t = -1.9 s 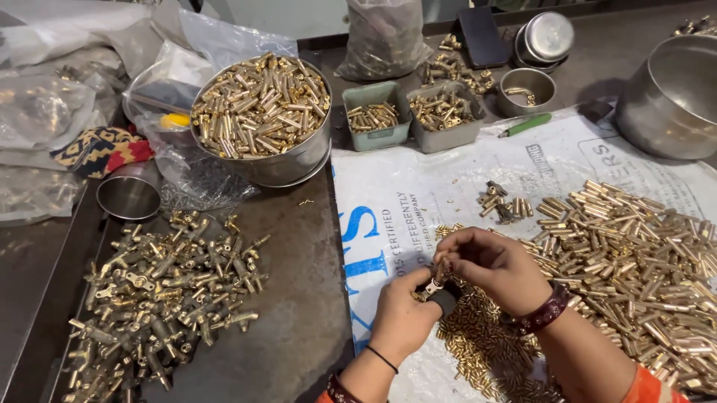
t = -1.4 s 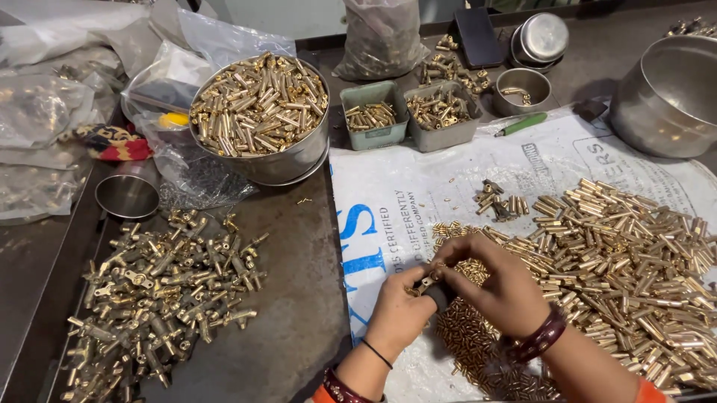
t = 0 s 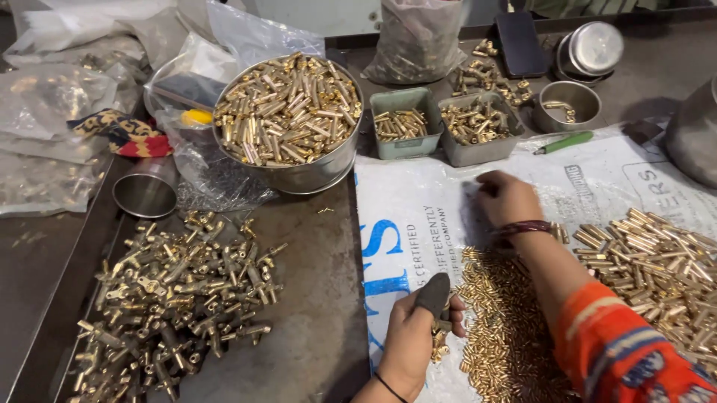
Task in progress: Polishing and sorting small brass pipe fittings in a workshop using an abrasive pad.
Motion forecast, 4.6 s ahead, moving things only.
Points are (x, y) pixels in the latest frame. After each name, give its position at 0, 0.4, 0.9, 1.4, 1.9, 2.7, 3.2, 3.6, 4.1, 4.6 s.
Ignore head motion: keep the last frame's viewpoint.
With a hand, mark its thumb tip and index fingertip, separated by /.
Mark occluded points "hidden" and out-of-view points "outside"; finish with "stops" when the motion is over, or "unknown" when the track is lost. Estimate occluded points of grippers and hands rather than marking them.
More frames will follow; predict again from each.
handful of brass fittings: (440, 336) (439, 332) (433, 325) (437, 331) (434, 335) (435, 331) (315, 312) (188, 293) hidden hidden
left hand: (439, 283)/(459, 308) (430, 282)/(453, 301) (419, 269)/(448, 302) (426, 280)/(444, 279) (435, 282)/(449, 307) (427, 274)/(455, 310) (297, 289)/(325, 279) (208, 295)/(188, 278) (412, 183)/(412, 137) (400, 161)/(393, 151)
right hand: (475, 199)/(477, 184) (465, 192)/(466, 186) (478, 249)/(471, 245) (459, 311)/(462, 297) (458, 317)/(456, 304) (496, 341)/(490, 327) (504, 345)/(499, 332) (499, 348)/(492, 332) (503, 346)/(497, 334) (494, 343)/(489, 330)

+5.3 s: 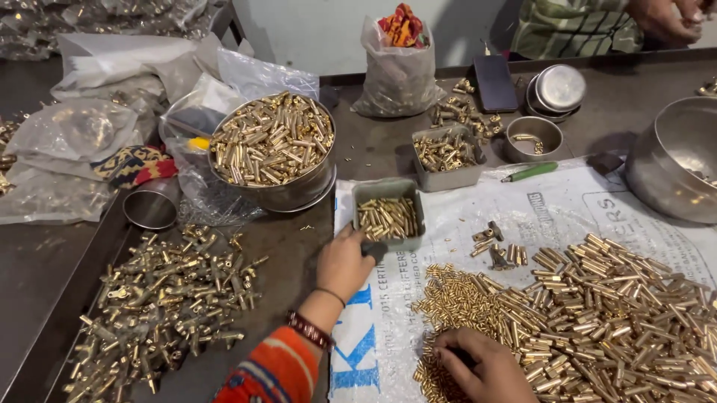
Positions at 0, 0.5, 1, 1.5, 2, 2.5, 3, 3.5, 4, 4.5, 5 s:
green plastic tub of brass pins: (388, 216) (338, 252) (350, 229) (371, 188) (362, 189) stops
handful of brass fittings: hidden hidden hidden hidden hidden hidden (410, 309) (391, 294) (393, 310) (400, 301) (401, 300)
left hand: (375, 252)/(367, 241) (327, 297)/(320, 287) (330, 270)/(330, 257) (356, 221)/(349, 210) (421, 316)/(418, 280) (392, 297)/(397, 297) (395, 309)/(403, 288) (399, 306)/(403, 283) (403, 315)/(414, 296) (403, 318)/(415, 295) (413, 311)/(421, 296)
right hand: (442, 354)/(440, 341) (404, 230)/(405, 213) (398, 286)/(397, 275) (415, 318)/(410, 302) (474, 227)/(477, 217) (412, 302)/(408, 278) (441, 277)/(439, 266) (424, 280)/(416, 273) (395, 308)/(390, 299) (412, 307)/(414, 294) (545, 297)/(549, 279)

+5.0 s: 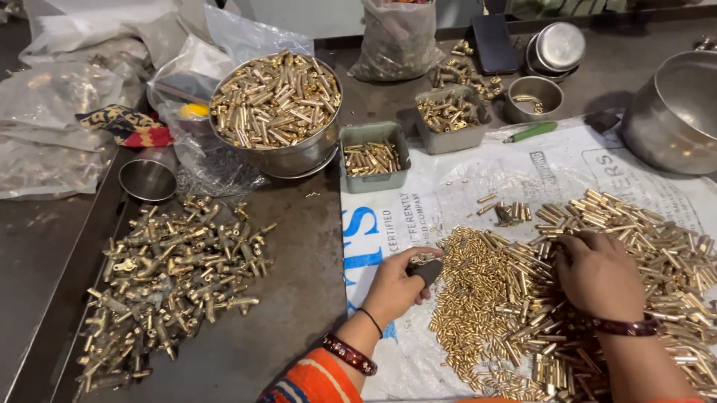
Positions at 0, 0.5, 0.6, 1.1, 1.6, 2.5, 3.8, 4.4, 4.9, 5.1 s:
handful of brass fittings: (422, 261) (428, 262) (422, 260) (430, 251) (426, 279) (416, 267) (423, 270) (418, 252) stops
left hand: (435, 271)/(442, 256) (435, 275)/(448, 258) (426, 271)/(442, 258) (436, 269)/(442, 252) (432, 257)/(436, 273) (411, 230)/(423, 258) (420, 240)/(434, 268) (426, 262)/(434, 241) stops
right hand: (559, 254)/(561, 237) (550, 227)/(555, 222) (518, 228)/(525, 217) (451, 238)/(444, 232) (441, 265)/(437, 242) (434, 257)/(432, 249) (456, 235)/(456, 229) (454, 225)/(455, 219) (452, 246)/(456, 237) (460, 253)/(461, 240)

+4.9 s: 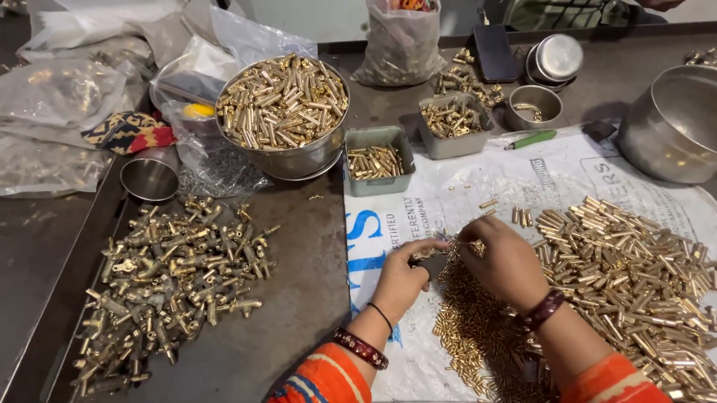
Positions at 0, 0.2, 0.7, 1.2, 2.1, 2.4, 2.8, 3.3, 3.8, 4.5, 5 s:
handful of brass fittings: (421, 257) (426, 257) (434, 265) (432, 255) (432, 258) (430, 268) (418, 262) (415, 263) (414, 261) (420, 275) (425, 272)
left hand: (432, 268)/(446, 246) (431, 268)/(446, 243) (437, 279)/(448, 259) (433, 272)/(453, 252) (433, 277)/(445, 267) (430, 242)/(440, 265) (414, 226)/(432, 257) (412, 231)/(428, 250) (408, 223)/(424, 253) (418, 239)/(430, 248) (433, 244)/(437, 267)
right hand: (460, 250)/(463, 241) (466, 257)/(468, 244) (451, 265)/(450, 255) (493, 219)/(495, 209) (449, 247)/(441, 234) (454, 257)/(452, 235) (446, 286)/(441, 275) (449, 283)/(442, 269) (445, 273)/(438, 259) (432, 257)/(434, 249) (477, 210)/(475, 202)

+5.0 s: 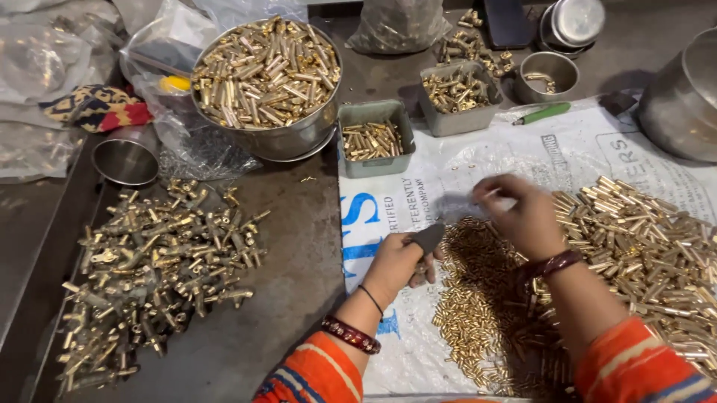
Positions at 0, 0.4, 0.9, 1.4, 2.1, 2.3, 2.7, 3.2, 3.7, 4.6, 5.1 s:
large steel pot: (683, 96) (683, 96) (683, 96) (683, 96) (704, 110) (672, 118) outside (711, 104) stops
handful of brass fittings: (423, 264) (427, 267) (424, 264) (430, 271) (430, 268) (427, 269) (430, 269) (426, 268) (412, 253) (423, 269) (412, 260)
batch of dark brass fittings: hidden hidden hidden hidden (684, 120) (607, 194) (529, 188) stops
left hand: (433, 234)/(437, 259) (433, 251)/(443, 256) (428, 250)/(439, 254) (437, 249)/(446, 259) (436, 244)/(443, 255) (434, 244)/(440, 255) (436, 244)/(444, 253) (435, 245)/(441, 257) (422, 235)/(428, 235) (433, 278)/(439, 258) (418, 257)/(425, 249)
right hand: (481, 198)/(479, 189) (492, 214)/(486, 203) (479, 225)/(472, 206) (630, 160)/(632, 146) (678, 177)/(690, 157) outside outside/(709, 143) (567, 170)/(592, 176) (471, 225)/(468, 209) (439, 264)/(437, 250) (438, 235)/(448, 221)

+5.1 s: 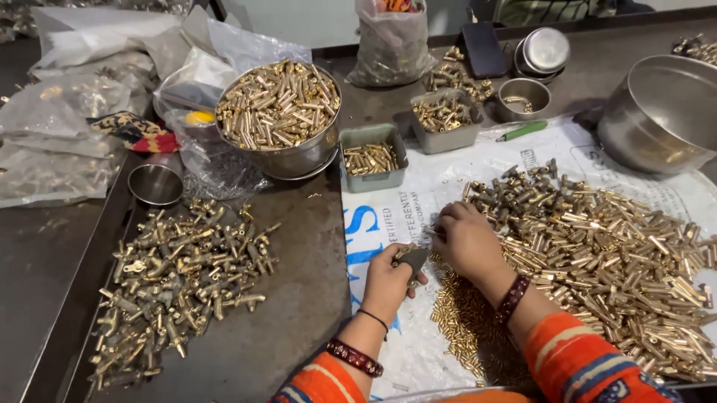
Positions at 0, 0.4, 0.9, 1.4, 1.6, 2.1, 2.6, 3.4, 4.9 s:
handful of brass fittings: (409, 262) (426, 258) (427, 264) (425, 268) (420, 292) (400, 277) (400, 280) (412, 284) (425, 260)
left hand: (414, 258)/(420, 251) (428, 275)/(438, 263) (433, 280)/(437, 266) (432, 280)/(443, 272) (428, 263)/(443, 275) (400, 235)/(414, 256) (401, 235)/(412, 262) (419, 270)/(429, 263) (435, 273)/(439, 255)
right hand: (431, 238)/(440, 226) (445, 252)/(438, 243) (449, 250)/(445, 231) (441, 259)/(442, 231) (443, 260)/(439, 228) (418, 245)/(417, 240) (422, 259)/(418, 251) (521, 237)/(526, 224) (465, 242)/(461, 234)

